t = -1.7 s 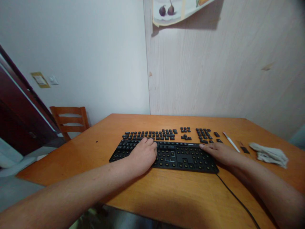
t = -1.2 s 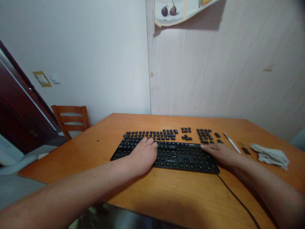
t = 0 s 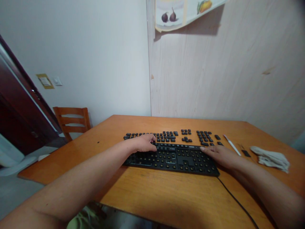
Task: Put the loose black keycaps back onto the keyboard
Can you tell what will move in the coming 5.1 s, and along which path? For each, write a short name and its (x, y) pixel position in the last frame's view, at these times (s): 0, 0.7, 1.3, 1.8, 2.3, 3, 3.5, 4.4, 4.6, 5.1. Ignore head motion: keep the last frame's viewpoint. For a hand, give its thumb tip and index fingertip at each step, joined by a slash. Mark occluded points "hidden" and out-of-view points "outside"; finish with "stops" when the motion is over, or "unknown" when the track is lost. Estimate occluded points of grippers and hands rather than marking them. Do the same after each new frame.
small black keycap: (164, 132) (164, 132) (164, 132) (164, 132) (164, 131) (164, 131) (164, 130) (160, 144) (159, 149) (161, 150)
left hand: (155, 151)/(155, 143) (154, 151)/(155, 143) (159, 131)/(159, 129) (162, 131)/(163, 129) (163, 132)/(164, 131) (163, 132)/(165, 131) (162, 131)/(162, 131) (158, 147)/(159, 146) (158, 151)/(159, 151) (160, 152)/(160, 153)

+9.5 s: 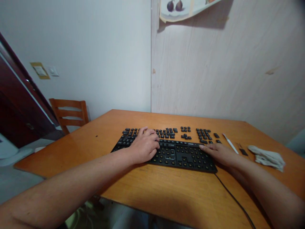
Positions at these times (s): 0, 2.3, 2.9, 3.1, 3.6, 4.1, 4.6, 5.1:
left hand: (156, 148)/(159, 150) (123, 112)/(125, 114) (123, 112)/(125, 113) stops
right hand: (200, 148)/(203, 156) (202, 141)/(203, 152) (181, 130)/(182, 131) (174, 130)/(173, 130) (170, 129)/(169, 129) (169, 128)/(168, 128) (168, 130)/(168, 130) (168, 129)/(168, 131)

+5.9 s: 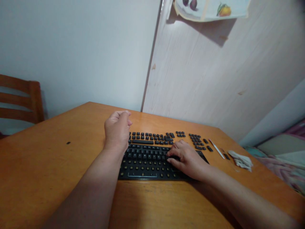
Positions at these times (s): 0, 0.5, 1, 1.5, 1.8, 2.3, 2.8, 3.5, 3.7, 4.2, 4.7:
left hand: (129, 113)/(130, 116) (129, 113)/(130, 117) (130, 113)/(131, 117) (131, 113)/(132, 118) (130, 113)/(132, 117) (131, 114)/(132, 118) (131, 114)/(133, 118) (134, 113)/(135, 118) (138, 115)/(138, 120) (141, 116)/(140, 121) (141, 116)/(141, 121)
right hand: (169, 160)/(168, 158) (169, 160)/(168, 162) (173, 166)/(167, 157) (173, 166)/(167, 160) (174, 166)/(167, 159) (175, 166)/(168, 161) (175, 166)/(168, 161) (182, 141)/(178, 139) (179, 136)/(176, 135) (169, 134)/(167, 133) (168, 133)/(166, 132)

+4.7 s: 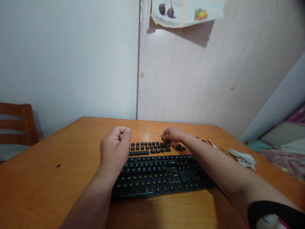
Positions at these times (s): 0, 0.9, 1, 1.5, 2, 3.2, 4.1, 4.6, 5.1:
small black keycap: (163, 139) (163, 139) (164, 137) (170, 159) (169, 167) stops
right hand: (164, 139)/(163, 139) (165, 140)/(164, 139) (165, 138)/(164, 138) (172, 160)/(169, 159) (171, 170)/(168, 167) (177, 178)/(168, 166) (180, 177)/(170, 165) (179, 178)/(171, 173) (179, 178)/(171, 174)

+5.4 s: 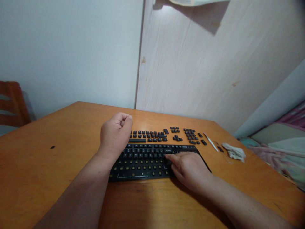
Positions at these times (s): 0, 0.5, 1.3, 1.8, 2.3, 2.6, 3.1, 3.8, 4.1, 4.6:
large black Enter keycap: (166, 132) (166, 132) (166, 132) (166, 132) (165, 130) (166, 129) (167, 123) (183, 137) (179, 152) (179, 155)
left hand: (131, 118)/(131, 124) (132, 119)/(132, 124) (132, 118)/(132, 124) (133, 119)/(132, 124) (134, 120)/(133, 126) (134, 120)/(133, 126) (135, 120)/(134, 127) (140, 123)/(139, 128) stops
right hand: (174, 165)/(166, 160) (179, 153)/(171, 148) (175, 131)/(173, 131) (168, 133)/(165, 128) (170, 134)/(166, 132) (170, 134)/(167, 134) (170, 126)/(167, 126) (184, 141)/(177, 136) (179, 155)/(172, 147) (179, 159)/(173, 151)

